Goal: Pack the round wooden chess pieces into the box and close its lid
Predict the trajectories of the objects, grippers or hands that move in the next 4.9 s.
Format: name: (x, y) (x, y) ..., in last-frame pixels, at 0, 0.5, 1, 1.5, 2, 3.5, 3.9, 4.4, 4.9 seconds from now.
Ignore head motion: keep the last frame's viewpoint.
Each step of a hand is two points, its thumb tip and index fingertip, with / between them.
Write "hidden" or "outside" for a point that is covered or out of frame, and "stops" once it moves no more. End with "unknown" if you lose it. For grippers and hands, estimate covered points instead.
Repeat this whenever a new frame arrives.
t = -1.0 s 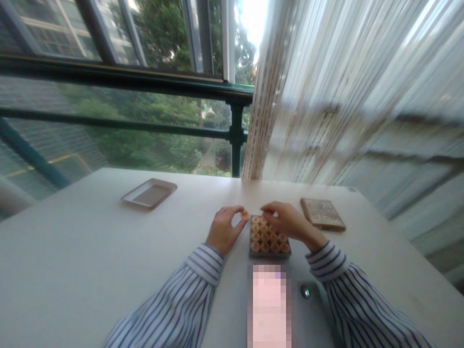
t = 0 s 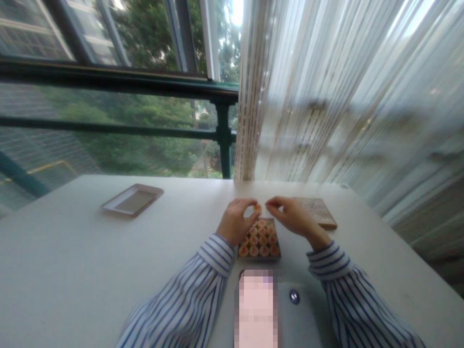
round wooden chess piece: (258, 208) (264, 204) (264, 207) (263, 207) (265, 209) (272, 222) stops
left hand: (258, 213)/(257, 205) (265, 209)/(265, 201) (265, 212)/(265, 203) (262, 205)/(263, 206) (262, 206)/(263, 209) (248, 213)/(247, 217) stops
right hand: (269, 208)/(265, 208) (269, 204)/(266, 206) (267, 206)/(265, 205) (267, 207)/(265, 206) (266, 214)/(262, 208) (272, 223)/(271, 224) stops

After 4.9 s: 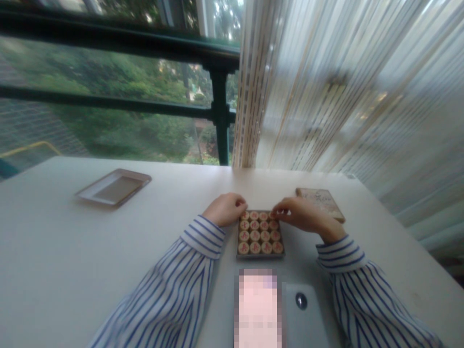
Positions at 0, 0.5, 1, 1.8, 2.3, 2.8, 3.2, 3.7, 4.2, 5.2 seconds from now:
left hand: (248, 206)/(246, 208) (248, 206)/(247, 207) (248, 207)/(247, 206) (248, 207)/(246, 206) (247, 207)/(246, 206) (248, 204)/(246, 204) (247, 204)/(245, 203) (247, 204)/(245, 203) (247, 204)/(245, 202) (237, 234)/(240, 224)
right hand: (276, 216)/(273, 216) (276, 217)/(271, 216) (276, 217)/(270, 215) (276, 218)/(272, 217) (278, 214)/(274, 211) (277, 217)/(271, 215) (276, 217)/(271, 216) (277, 218)/(271, 216) (281, 215)/(274, 205) (283, 232)/(272, 226)

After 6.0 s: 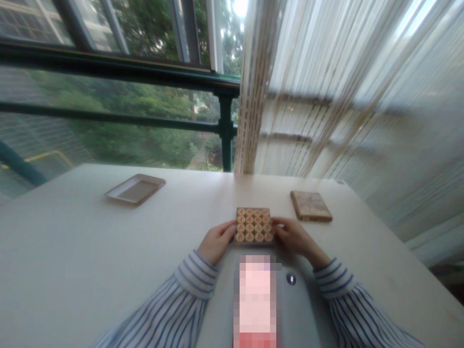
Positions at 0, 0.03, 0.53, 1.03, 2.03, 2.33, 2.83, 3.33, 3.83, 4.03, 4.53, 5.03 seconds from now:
printed cardboard box lid: (136, 189) (136, 189) (136, 189) (136, 189) (136, 189) (136, 189) (136, 189) (136, 189) (137, 194) (139, 195) (138, 198) (143, 200)
left hand: (236, 227)/(241, 221) (236, 227)/(241, 221) (237, 227)/(241, 220) (237, 226)/(243, 220) (171, 216)/(177, 210) (145, 211)/(148, 206) (119, 208)/(123, 203) (104, 202)/(109, 202) (110, 202)/(117, 203) (113, 201)/(118, 200) (113, 204)/(116, 201) (116, 207)/(120, 204)
right hand: (275, 228)/(264, 221) (275, 228)/(264, 220) (274, 228)/(263, 221) (274, 229)/(264, 225) (214, 203)/(208, 203) (190, 198)/(186, 199) (176, 193)/(176, 199) (168, 188)/(171, 188) (168, 190)/(170, 192) (169, 190)/(169, 192) (172, 193)/(168, 195) (178, 194)/(175, 195)

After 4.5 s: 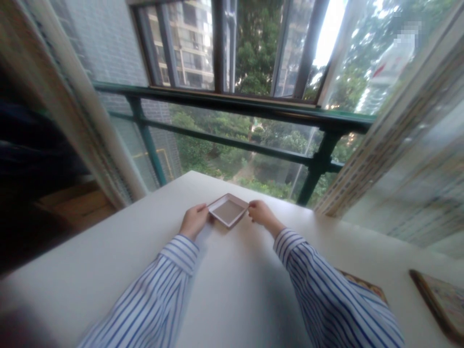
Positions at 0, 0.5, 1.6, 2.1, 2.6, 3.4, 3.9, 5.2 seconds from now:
printed cardboard box lid: (228, 210) (234, 216) (274, 232) (302, 241) (320, 248) (349, 261) (368, 279) (378, 278)
left hand: (209, 210)/(209, 206) (214, 215)/(214, 211) (248, 224)/(245, 219) (271, 228)/(267, 222) (288, 233)/(283, 226) (311, 244)/(304, 236) (324, 259)/(315, 252) (324, 268)/(316, 254)
right hand: (251, 212)/(246, 213) (259, 216)/(255, 216) (302, 235)/(293, 229) (335, 248)/(323, 238) (356, 258)/(343, 244) (386, 274)/(375, 260) (413, 292)/(397, 274) (429, 299)/(406, 274)

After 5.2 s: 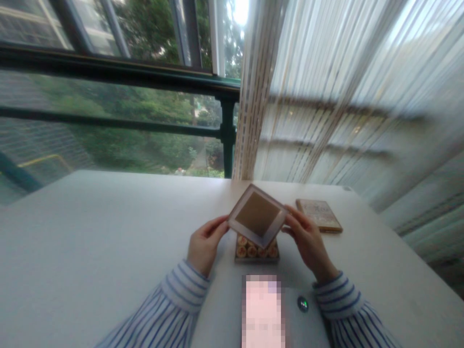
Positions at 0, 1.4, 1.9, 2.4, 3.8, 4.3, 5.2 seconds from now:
printed cardboard box lid: (257, 217) (246, 220) (245, 220) (245, 219) (252, 220) (257, 227) (255, 216)
left hand: (227, 225)/(226, 217) (218, 217)/(225, 218) (220, 218)/(227, 217) (228, 224)/(230, 219) (230, 227)/(227, 215) (233, 232)/(231, 219) (230, 225)/(221, 211)
right hand: (289, 217)/(284, 207) (277, 241)/(270, 225) (275, 245)/(265, 230) (276, 243)/(265, 229) (285, 226)/(285, 208) (285, 225)/(284, 209) (287, 221)/(285, 211)

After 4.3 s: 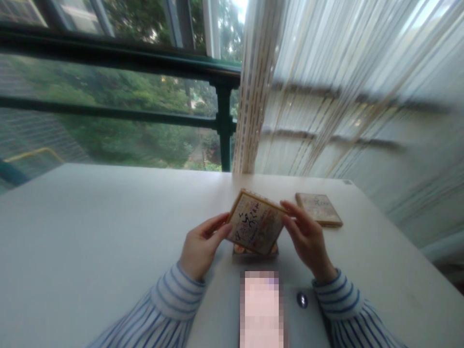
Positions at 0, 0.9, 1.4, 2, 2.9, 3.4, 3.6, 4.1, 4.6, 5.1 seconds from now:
printed cardboard box lid: (255, 223) (254, 212) (253, 205) (250, 206) (254, 213) (255, 214) (255, 214) (257, 216) (259, 222) (258, 226)
left hand: (231, 228)/(228, 215) (227, 221)/(217, 207) (238, 230)/(229, 213) (233, 227)/(225, 210) (232, 229)/(230, 215) (240, 240)/(234, 212) (241, 243)/(234, 210) (240, 244)/(238, 217) (241, 248)/(239, 222) (243, 252)/(242, 228)
right hand: (284, 221)/(284, 204) (287, 217)/(285, 207) (284, 216)/(283, 206) (278, 223)/(277, 208) (279, 223)/(277, 205) (278, 228)/(278, 204) (276, 239)/(276, 205) (278, 247)/(276, 214) (279, 253)/(275, 221) (279, 254)/(273, 225)

